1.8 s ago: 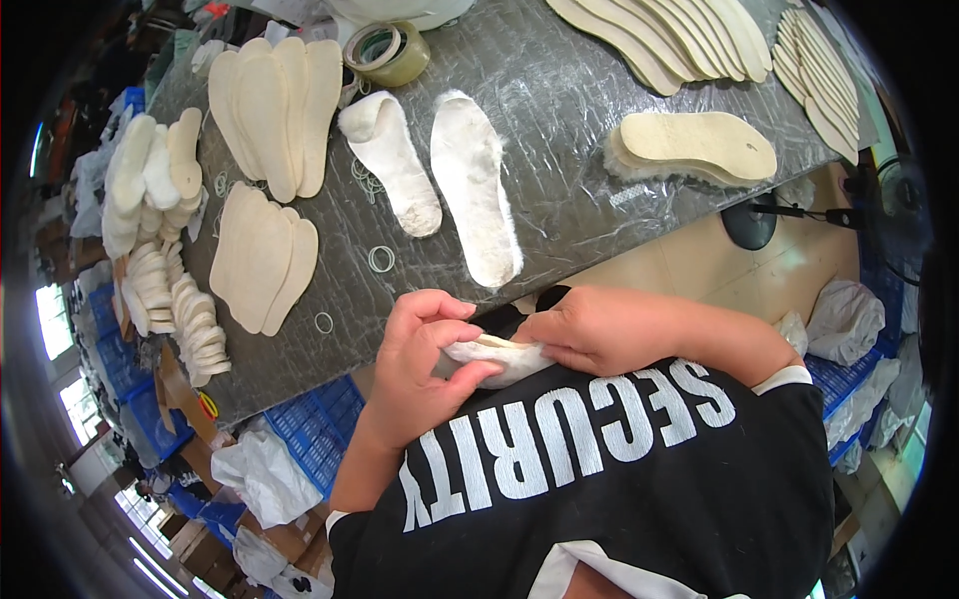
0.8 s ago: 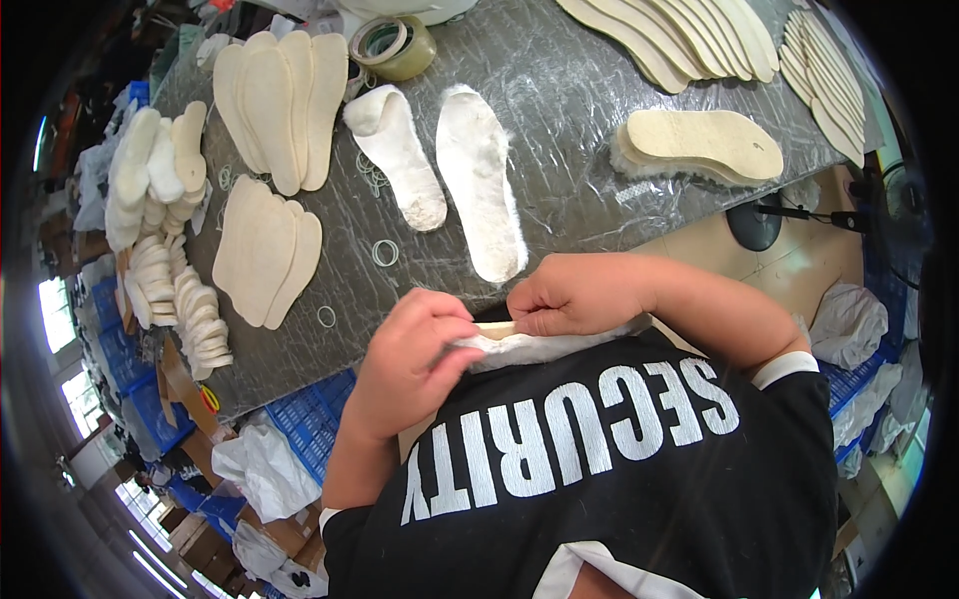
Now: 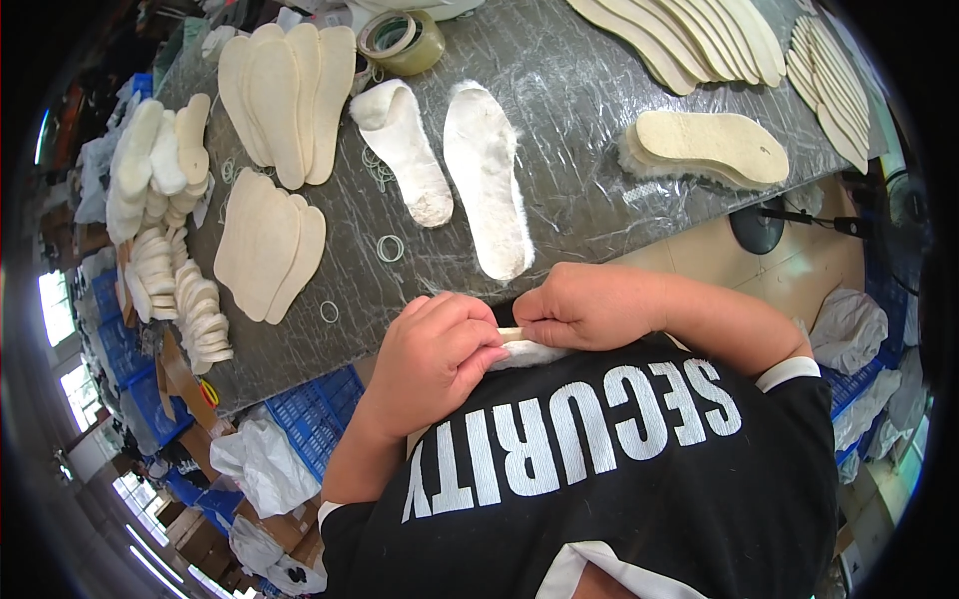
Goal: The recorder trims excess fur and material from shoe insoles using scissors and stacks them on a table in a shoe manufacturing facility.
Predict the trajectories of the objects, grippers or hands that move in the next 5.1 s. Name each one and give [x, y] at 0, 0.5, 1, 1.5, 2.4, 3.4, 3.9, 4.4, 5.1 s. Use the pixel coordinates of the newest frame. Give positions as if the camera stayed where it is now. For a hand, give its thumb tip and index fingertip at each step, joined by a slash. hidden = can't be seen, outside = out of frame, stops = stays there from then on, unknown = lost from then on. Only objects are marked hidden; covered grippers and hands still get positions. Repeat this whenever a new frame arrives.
white fur insole with beige felt backing: [517, 347] [523, 349] [514, 354] [522, 354] [546, 337] [523, 336] [532, 329] [537, 327] [543, 311]
left hand: [500, 358]/[490, 345] [497, 353]/[485, 346] [496, 360]/[483, 339] [496, 355]/[485, 343] [531, 343]/[521, 332] [506, 325]/[510, 307] [517, 324]/[516, 311] [527, 325]/[527, 300] [515, 325]/[519, 309]
right hand: [527, 337]/[544, 336] [551, 359]/[550, 345] [557, 355]/[548, 341] [578, 348]/[562, 331] [573, 348]/[557, 322] [549, 328]/[547, 315] [543, 308]/[542, 303] [549, 311]/[539, 303] [565, 302]/[549, 271]

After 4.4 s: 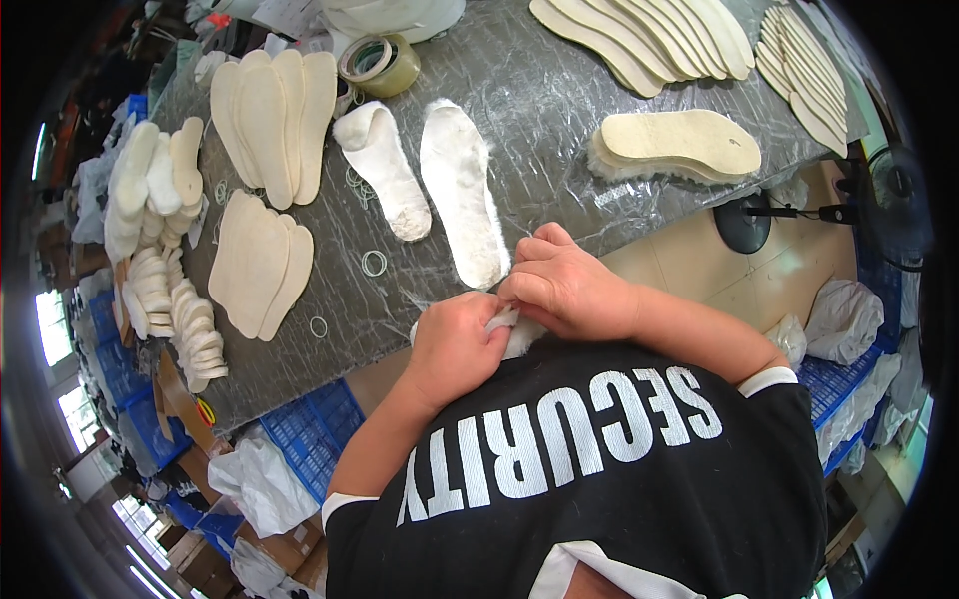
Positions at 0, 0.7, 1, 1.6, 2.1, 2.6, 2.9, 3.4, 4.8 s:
white fur insole with beige felt backing: [514, 329] [518, 313] [523, 313] [490, 245] [493, 244] [516, 260] [533, 269] [527, 266] [532, 321]
left hand: [504, 329]/[504, 305] [493, 329]/[496, 313] [488, 332]/[496, 314] [471, 269]/[481, 256] [483, 272]/[491, 260] [492, 278]/[485, 268] [514, 284]/[510, 277] [510, 282]/[501, 277] [519, 303]/[515, 293]
right hand: [525, 314]/[512, 305] [540, 304]/[521, 273] [549, 305]/[537, 284] [514, 240]/[503, 211] [496, 258]/[483, 239] [525, 257]/[510, 227] [553, 259]/[530, 235] [537, 260]/[531, 203] [550, 309]/[548, 298]

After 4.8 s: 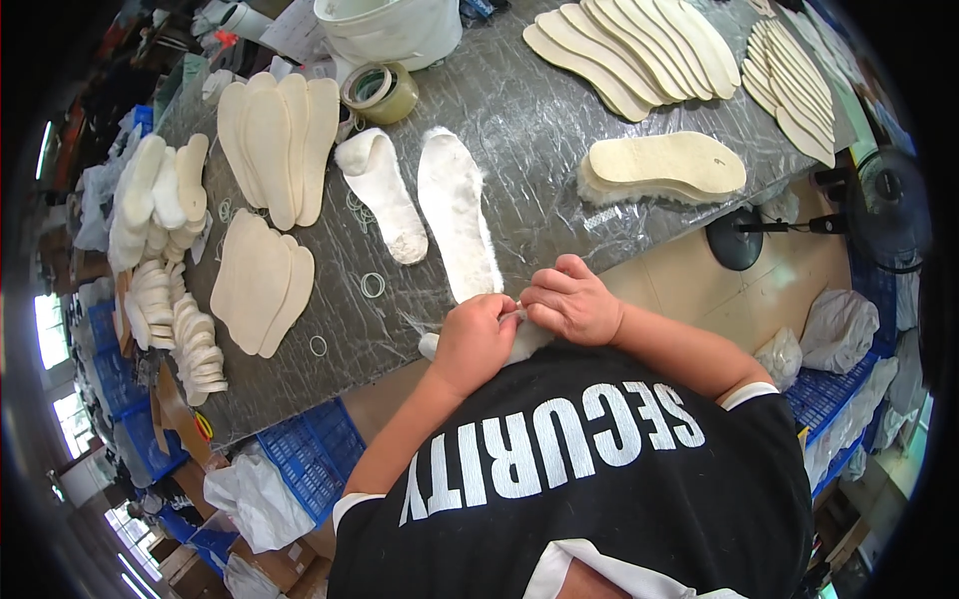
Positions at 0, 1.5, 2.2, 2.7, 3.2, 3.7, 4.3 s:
white fur insole with beige felt backing: [523, 335] [521, 283] [502, 296] [524, 319] [519, 326] [529, 304] [481, 278]
left hand: [510, 319]/[507, 309] [506, 292]/[496, 279] [476, 288]/[475, 277] [503, 315]/[508, 305] [502, 321]/[495, 305] [524, 349]/[528, 340] [439, 248]/[438, 242]
right hand: [540, 324]/[538, 314] [523, 283]/[522, 258] [508, 294]/[506, 267] [509, 288]/[517, 291] [513, 311]/[517, 307] [502, 272]/[504, 270] [485, 315]/[465, 298]

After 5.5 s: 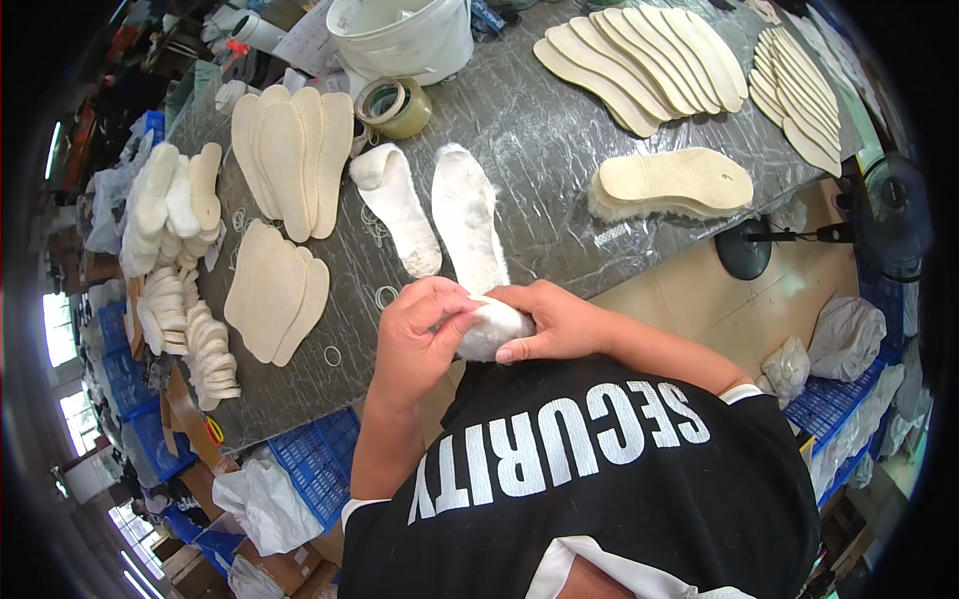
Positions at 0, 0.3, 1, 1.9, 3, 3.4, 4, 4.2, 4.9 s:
white fur insole with beige felt backing: [491, 326] [497, 342] [518, 337] [525, 305] [524, 319] [523, 310] [538, 302] [539, 300] [528, 306]
left hand: [476, 319]/[471, 307] [496, 378]/[459, 314] [501, 348]/[491, 335] [506, 315]/[506, 304] [507, 318]/[490, 301] [504, 301]/[491, 292] [516, 309]/[510, 300] [517, 309]/[512, 306] [519, 316]/[512, 305]
right hand: [497, 349]/[482, 326] [521, 343]/[493, 331] [523, 338]/[510, 331] [523, 304]/[514, 287] [525, 305]/[515, 288] [528, 292]/[522, 272] [543, 297]/[549, 270] [544, 298]/[548, 273] [550, 303]/[538, 272]

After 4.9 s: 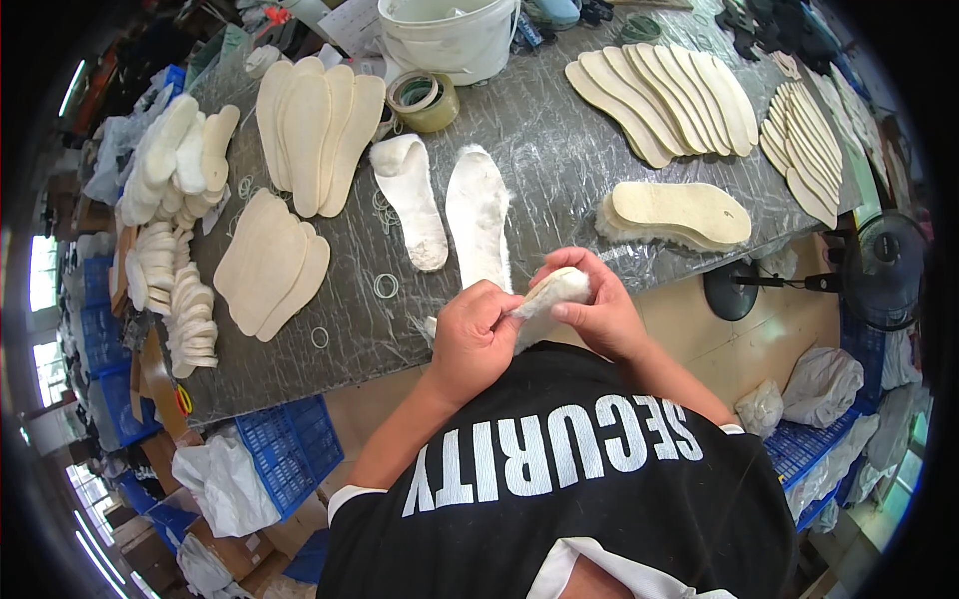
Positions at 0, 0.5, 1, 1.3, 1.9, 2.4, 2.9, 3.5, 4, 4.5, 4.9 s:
white fur insole with beige felt backing: [533, 307] [511, 318] [499, 290] [500, 265] [463, 280] [412, 307] [310, 328] [257, 336] [250, 342] [278, 302] [251, 300]
left hand: [524, 315]/[519, 303] [519, 335]/[528, 323] [502, 317]/[509, 298] [496, 285]/[472, 253] [456, 286]/[446, 289] [398, 294]/[379, 283] [308, 339]/[292, 302] [213, 321]/[223, 309] [237, 338]/[222, 330] [262, 351]/[248, 335] [252, 332]/[234, 311]
right hand: [555, 307]/[548, 276] [562, 325]/[558, 314] [541, 337]/[515, 249] [533, 241]/[494, 236] [472, 265]/[459, 251] [421, 257]/[400, 248] [310, 281]/[311, 290] [252, 317]/[253, 305] [242, 309]/[257, 319] [282, 256]/[288, 268] [256, 241]/[252, 261]

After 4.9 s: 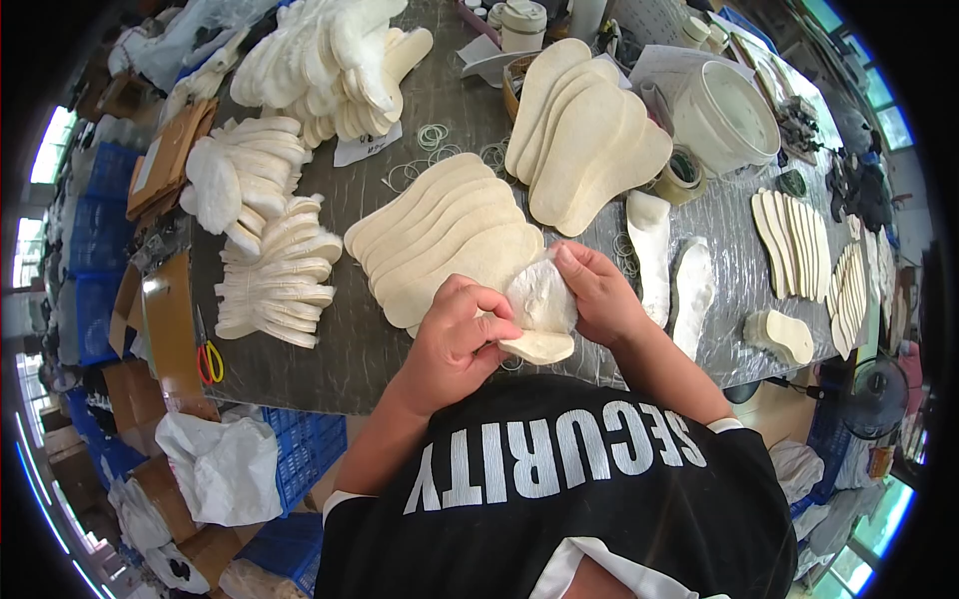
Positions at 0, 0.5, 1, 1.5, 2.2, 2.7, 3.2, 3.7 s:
white fur insole with beige felt backing: [535, 317] [543, 330] [549, 331] [547, 345] [552, 354] [542, 361] [544, 367] [550, 369]
left hand: [515, 356]/[516, 327] [528, 364]/[520, 336] [542, 389]/[535, 361] [537, 370]/[516, 342] [545, 377]/[537, 351] [541, 391]/[521, 371] [538, 395]/[520, 370] [564, 390]/[557, 355]
right hand: [563, 247]/[528, 264] [559, 299]/[552, 285] [568, 279]/[553, 266] [601, 296]/[591, 270] [611, 335]/[609, 319] [599, 355]/[597, 327] [595, 362]/[607, 357] [609, 376]/[620, 364]

